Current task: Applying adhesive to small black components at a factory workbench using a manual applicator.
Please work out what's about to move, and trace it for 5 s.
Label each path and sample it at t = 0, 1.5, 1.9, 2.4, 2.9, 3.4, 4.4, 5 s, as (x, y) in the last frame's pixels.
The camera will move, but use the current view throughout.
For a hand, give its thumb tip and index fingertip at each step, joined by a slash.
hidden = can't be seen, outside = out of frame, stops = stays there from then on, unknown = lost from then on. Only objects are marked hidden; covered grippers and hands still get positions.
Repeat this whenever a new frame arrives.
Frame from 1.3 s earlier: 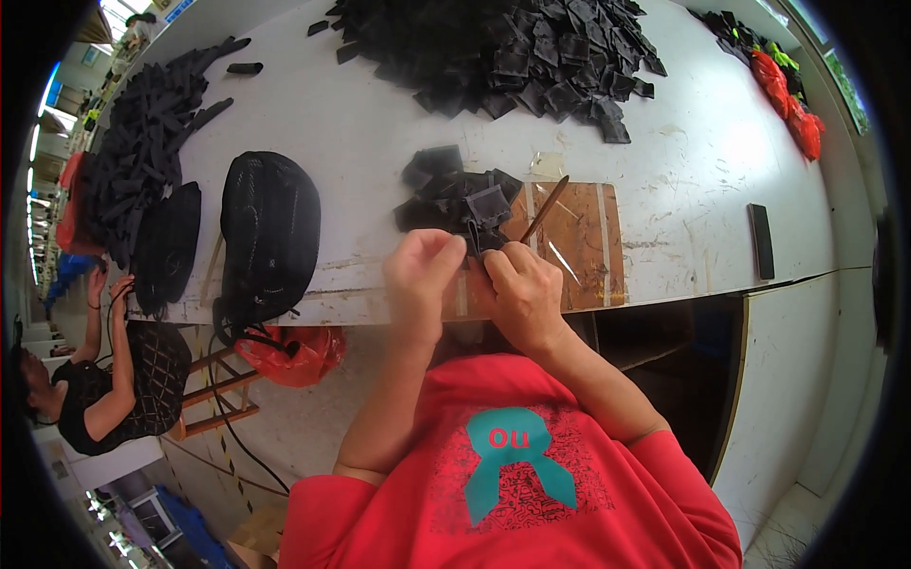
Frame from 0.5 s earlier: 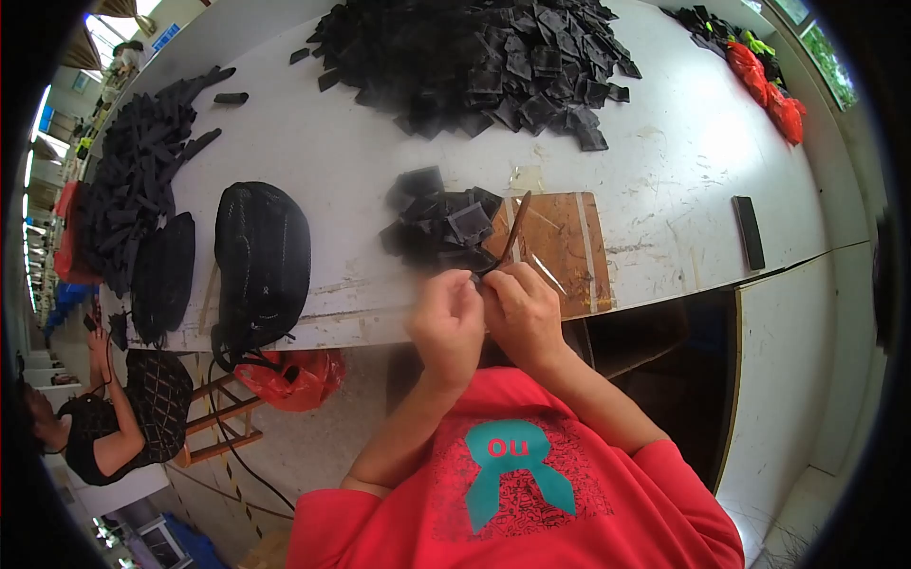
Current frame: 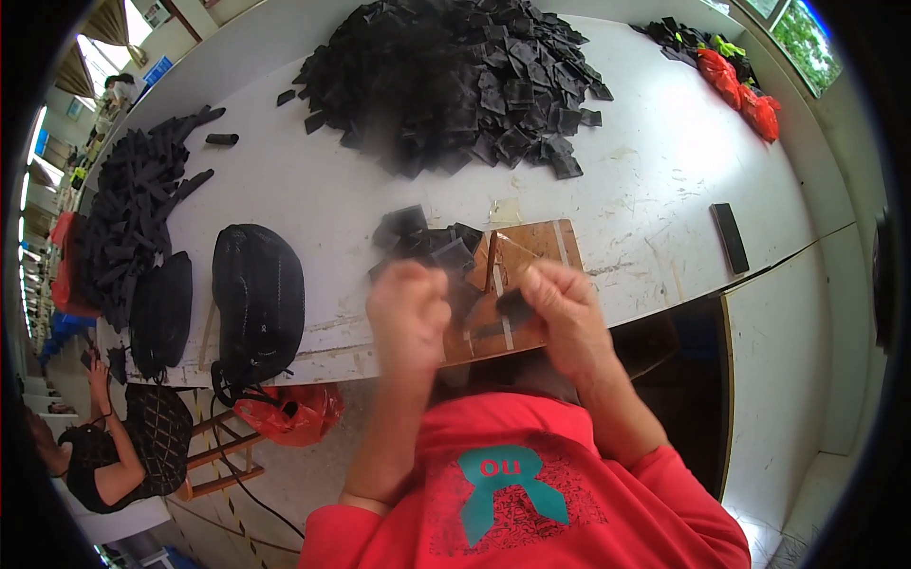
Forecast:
small black fabric sleeve: (512, 303) (459, 235) (471, 252) (617, 304) hidden hidden hidden hidden
small black fabric sleeve: hidden hidden hidden hidden (434, 266) (485, 328) (479, 308) (485, 248)
left hand: (429, 284)/(430, 276) (419, 235)/(428, 231) (439, 262)/(435, 262) (459, 244)/(447, 231) (440, 270)/(428, 266) (464, 323)/(469, 316) (471, 317)/(460, 306) (457, 238)/(470, 228)
right hand: (527, 267)/(513, 295) (486, 256)/(501, 233) (495, 261)/(499, 246) (629, 313)/(619, 332) (520, 352)/(516, 338) (490, 307)/(482, 314) (492, 309)/(497, 297) (491, 217)/(494, 255)

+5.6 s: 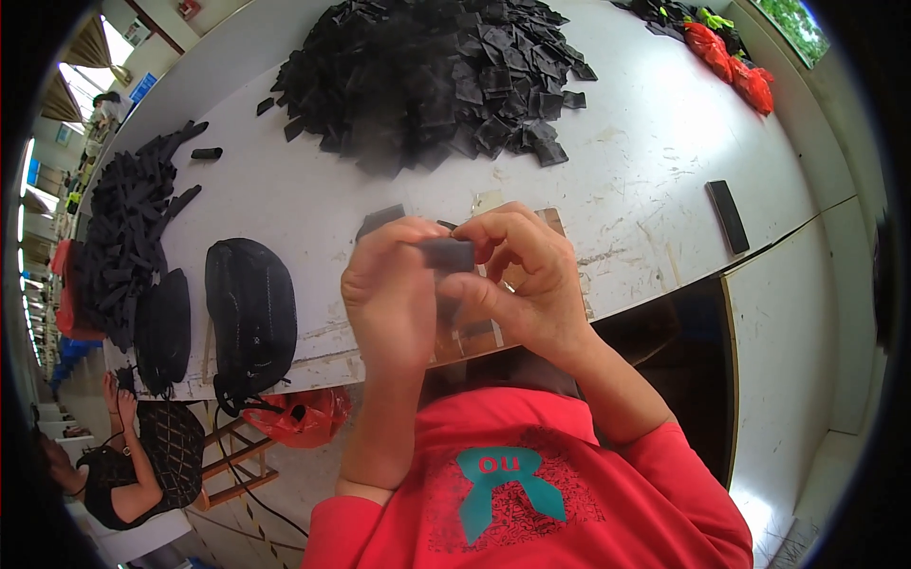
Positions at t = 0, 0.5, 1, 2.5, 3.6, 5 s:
small black fabric sleeve: (447, 255) (450, 250) (436, 255) (626, 284) hidden hidden
small black fabric sleeve: (383, 219) (383, 219) (383, 219) (396, 219) (492, 356) (444, 341)
open cardboard box: (605, 347) (605, 347) (605, 347) (605, 347) (605, 347) (628, 329)
left hand: (422, 255)/(428, 236) (414, 259)/(416, 244) (406, 256)/(408, 245) (388, 213)/(377, 212) (477, 347)/(483, 345) (427, 338)/(429, 337)
right hand: (449, 286)/(464, 239) (470, 258)/(478, 245) (467, 263)/(473, 250) (631, 286)/(632, 312) (494, 338)/(496, 336) (574, 370)/(589, 362)

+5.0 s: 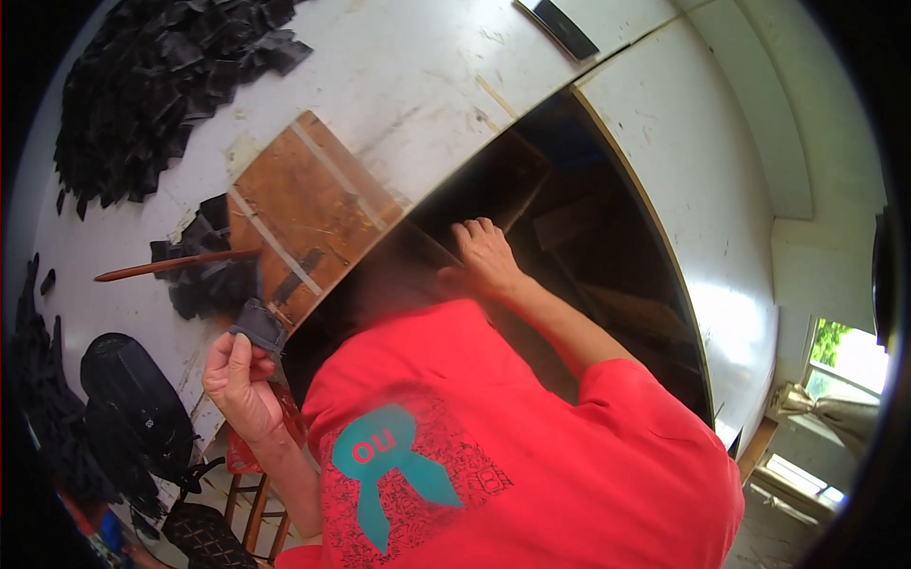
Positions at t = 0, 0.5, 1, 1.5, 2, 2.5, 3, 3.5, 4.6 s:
small black fabric sleeve: (259, 327) (303, 316) (351, 280) (299, 276) (231, 298) (178, 260) (127, 286) (143, 267) (200, 276)
left hand: (238, 337)/(241, 333) (278, 324)/(280, 320) (346, 302)/(345, 297) (301, 299)/(293, 295) (224, 303)/(209, 297) (161, 274)/(153, 254) (110, 318)/(104, 297) (130, 295)/(132, 257) (181, 312)/(188, 299)
right hand: (444, 263)/(456, 246) (461, 281)/(467, 281) (411, 307)/(413, 287) (339, 300)/(323, 282) (230, 273)/(239, 286) (160, 237)/(193, 254) (165, 298)/(148, 251) (182, 254)/(170, 247) (228, 295)/(236, 289)

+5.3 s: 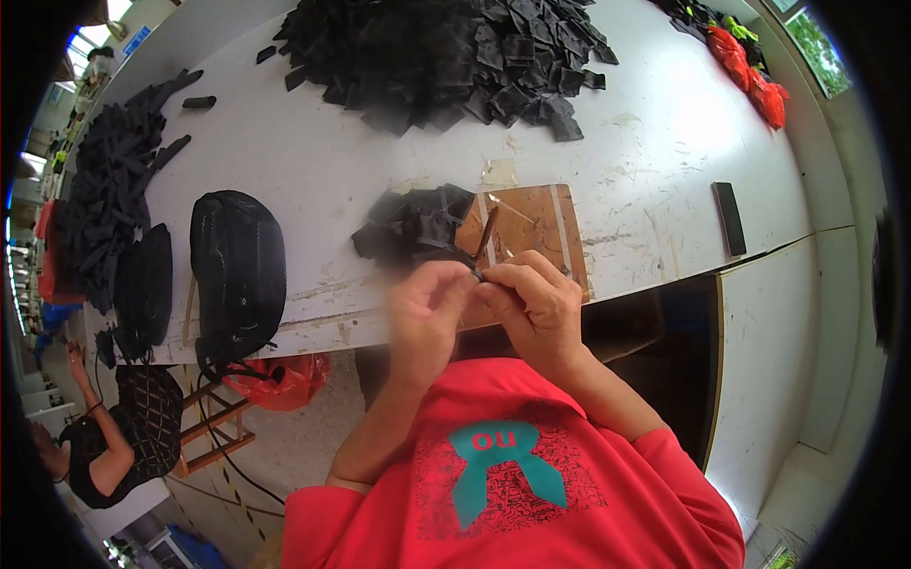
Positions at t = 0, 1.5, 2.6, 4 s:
small black fabric sleeve: (477, 275) (489, 258) (490, 261) (501, 231)
left hand: (468, 274)/(467, 277) (467, 267)/(460, 259) (470, 264)/(456, 246) (478, 227)/(482, 200)
right hand: (481, 296)/(490, 276) (505, 271)/(503, 259) (510, 258)/(510, 250) (494, 259)/(512, 205)

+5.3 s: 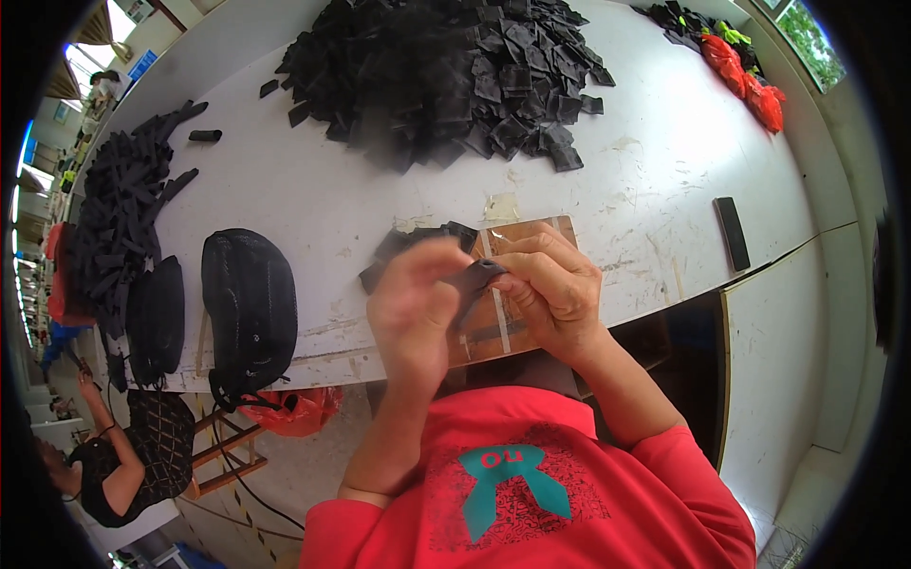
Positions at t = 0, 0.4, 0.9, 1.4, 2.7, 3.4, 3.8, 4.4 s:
small black fabric sleeve: (477, 276) (484, 272) (491, 270) (487, 267) (599, 329) hidden hidden hidden
small black fabric sleeve: hidden hidden hidden hidden hidden (457, 294) (430, 294) (437, 308)
left hand: (453, 280)/(454, 256) (476, 275)/(479, 258) (477, 275)/(483, 259) (453, 301)/(463, 277) (452, 321)/(465, 322) (436, 302)/(431, 300) (401, 299)/(405, 287) (428, 322)/(427, 314)
right hand: (492, 280)/(500, 262) (491, 283)/(493, 262) (492, 281)/(498, 264) (510, 276)/(506, 259) (608, 336)/(601, 349) (471, 320)/(476, 304) (438, 295)/(441, 281) (443, 326)/(448, 302)

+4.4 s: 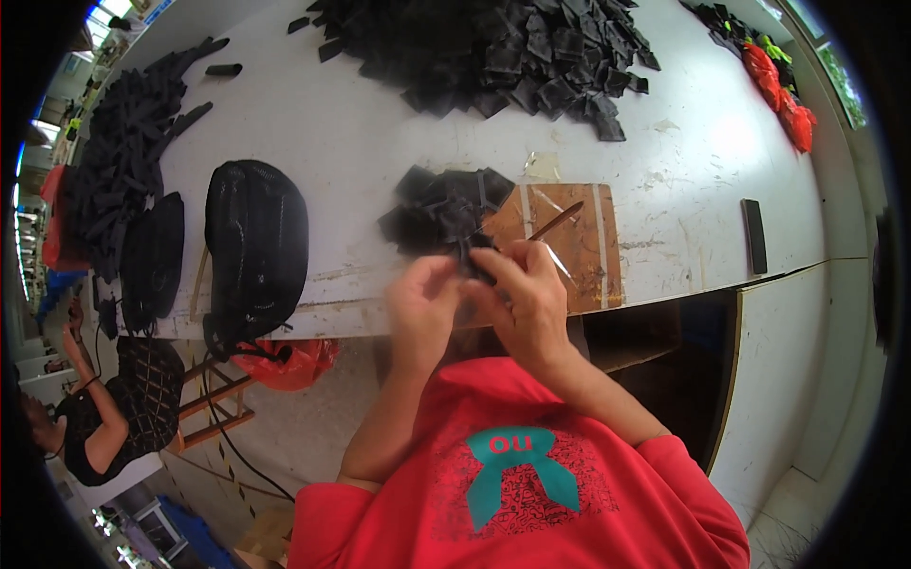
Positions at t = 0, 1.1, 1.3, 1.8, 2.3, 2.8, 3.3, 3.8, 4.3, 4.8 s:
small black fabric sleeve: (473, 260) (553, 255) (553, 227) (566, 224) (535, 207) (557, 217) (582, 195) (617, 225) (590, 264) (587, 300)
left hand: (460, 275)/(459, 266) (524, 227)/(529, 214) (521, 208)/(533, 199) (534, 208)/(544, 195) (488, 209)/(496, 188) (540, 211)/(553, 199) (541, 243)/(538, 201) (577, 253)/(571, 213) (575, 290)/(576, 263) (561, 301)/(563, 287)
right hand: (479, 280)/(489, 254) (583, 216)/(571, 254) (572, 190)/(563, 235) (543, 254)/(569, 203) (560, 227)/(571, 202) (561, 236)/(570, 218) (601, 219)/(585, 232) (633, 244)/(611, 262) (601, 268)/(579, 285) (599, 291)/(588, 291)

